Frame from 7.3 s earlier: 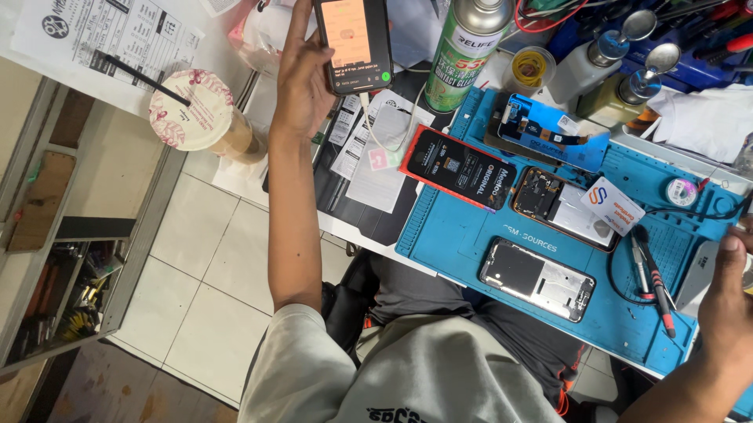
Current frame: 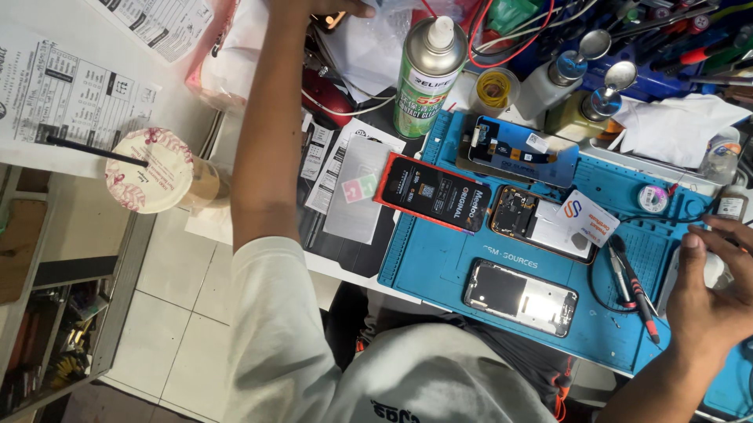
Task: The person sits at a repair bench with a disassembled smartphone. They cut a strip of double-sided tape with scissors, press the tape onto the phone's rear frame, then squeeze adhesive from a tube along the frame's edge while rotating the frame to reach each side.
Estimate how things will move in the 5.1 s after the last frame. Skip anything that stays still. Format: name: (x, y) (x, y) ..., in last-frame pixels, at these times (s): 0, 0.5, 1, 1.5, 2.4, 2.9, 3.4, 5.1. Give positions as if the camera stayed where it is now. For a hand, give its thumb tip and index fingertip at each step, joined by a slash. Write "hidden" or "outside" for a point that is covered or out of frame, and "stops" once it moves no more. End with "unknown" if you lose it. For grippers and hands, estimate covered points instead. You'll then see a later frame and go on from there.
black smartphone with charging cable: hidden (326, 20) (366, 50) (378, 52) (372, 41) outside (401, 10) (366, 42)
right hand: (690, 241)/(692, 239) (700, 247)/(702, 248) (707, 269)/(708, 269) (716, 285)/(718, 285) (664, 270)/(664, 264) (710, 254)/(713, 251) (705, 238)/(708, 235) (640, 270)/(640, 256)

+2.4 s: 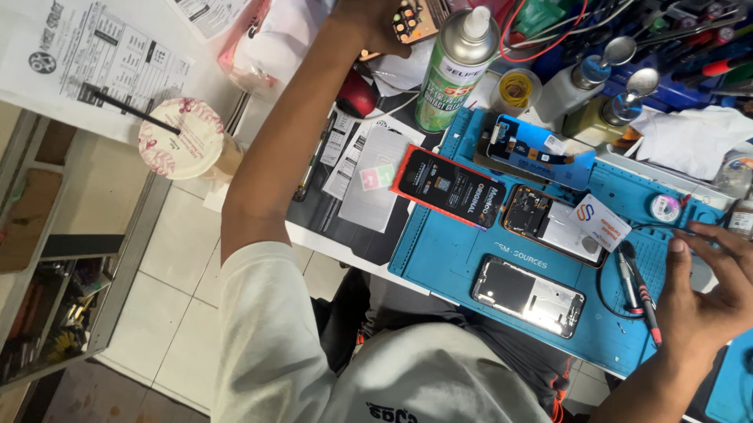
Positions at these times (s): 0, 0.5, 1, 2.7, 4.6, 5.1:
black smartphone with charging cable: (406, 24) outside outside (397, 25) hidden hidden
left hand: (403, 56)/(393, 18) (481, 12)/outside (443, 22)/outside (404, 47)/(385, 18) unknown
right hand: (678, 252)/(679, 245) (723, 241)/(727, 237) (718, 228)/(721, 224) (654, 254)/(655, 240) (692, 342)/(695, 336) (717, 358)/(719, 351)

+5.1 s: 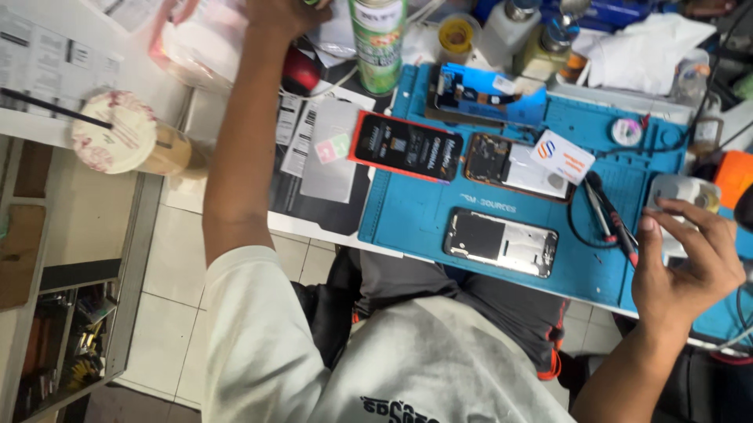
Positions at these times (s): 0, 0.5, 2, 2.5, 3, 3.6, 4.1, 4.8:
white double-sided tape roll: hidden hidden hidden hidden hidden outside (676, 268) (689, 251)
right hand: (649, 227)/(649, 218) (651, 274)/(659, 270) unknown

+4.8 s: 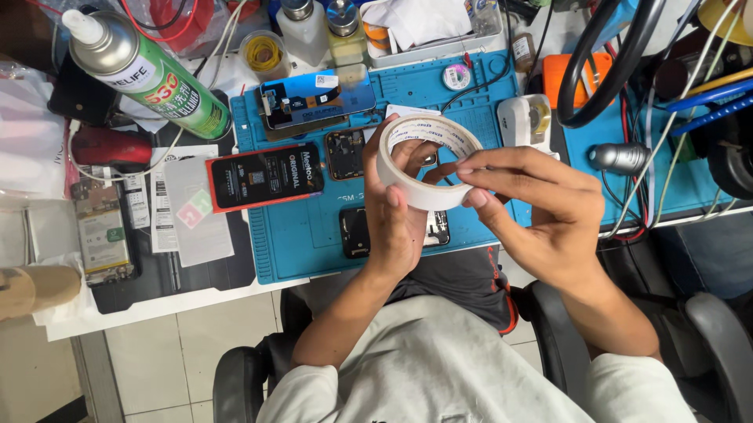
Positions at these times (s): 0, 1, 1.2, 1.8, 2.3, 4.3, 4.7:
white double-sided tape roll: (431, 162) (400, 195) (371, 208) (365, 211) (336, 202) (227, 249) (245, 252)
left hand: (392, 196)/(391, 118) (358, 188)/(388, 168) (329, 200)/(364, 182) (390, 239)/(350, 192) (355, 225)/(330, 186) (250, 263)/(198, 213) (257, 273)/(228, 205)
right hand: (472, 191)/(468, 171) (435, 211)/(424, 202) (410, 223)/(395, 214) (391, 202)/(394, 200) (347, 161)/(336, 150) unknown

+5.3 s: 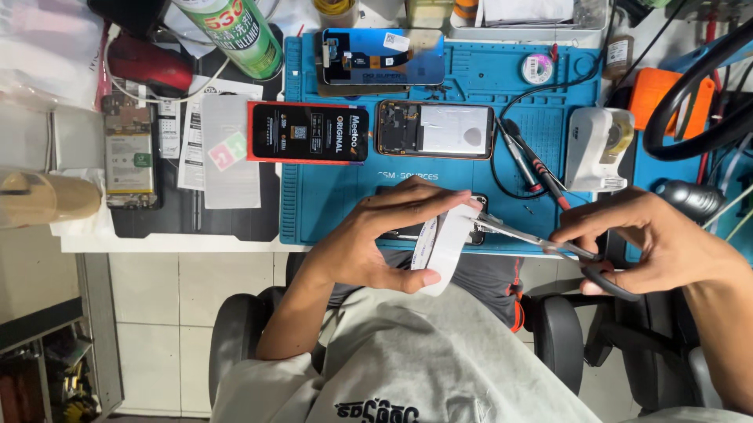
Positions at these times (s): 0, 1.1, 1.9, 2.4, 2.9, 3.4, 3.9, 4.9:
white double-sided tape roll: (441, 249) (448, 224) (335, 303) outside outside outside (301, 331) (223, 290)
black-handled scissors: (551, 247) (542, 223) (503, 198) (425, 184) (402, 177) (388, 199) (460, 60) hidden
small white tape strip: hidden hidden hidden hidden hidden (134, 387) (265, 239) (184, 172)
left hand: (433, 275)/(458, 193) (444, 252)/(469, 169) (349, 325)/(327, 251) outside/(202, 394) outside outside/(119, 396) (307, 344)/(248, 236) (204, 310)/(190, 171)
right hand: (588, 288)/(552, 245) (588, 239)/(546, 217) (519, 214)/(492, 196) (461, 202)/(426, 179) (433, 189)/(395, 173) (421, 217)/(380, 197) (494, 101)/(511, 62) outside

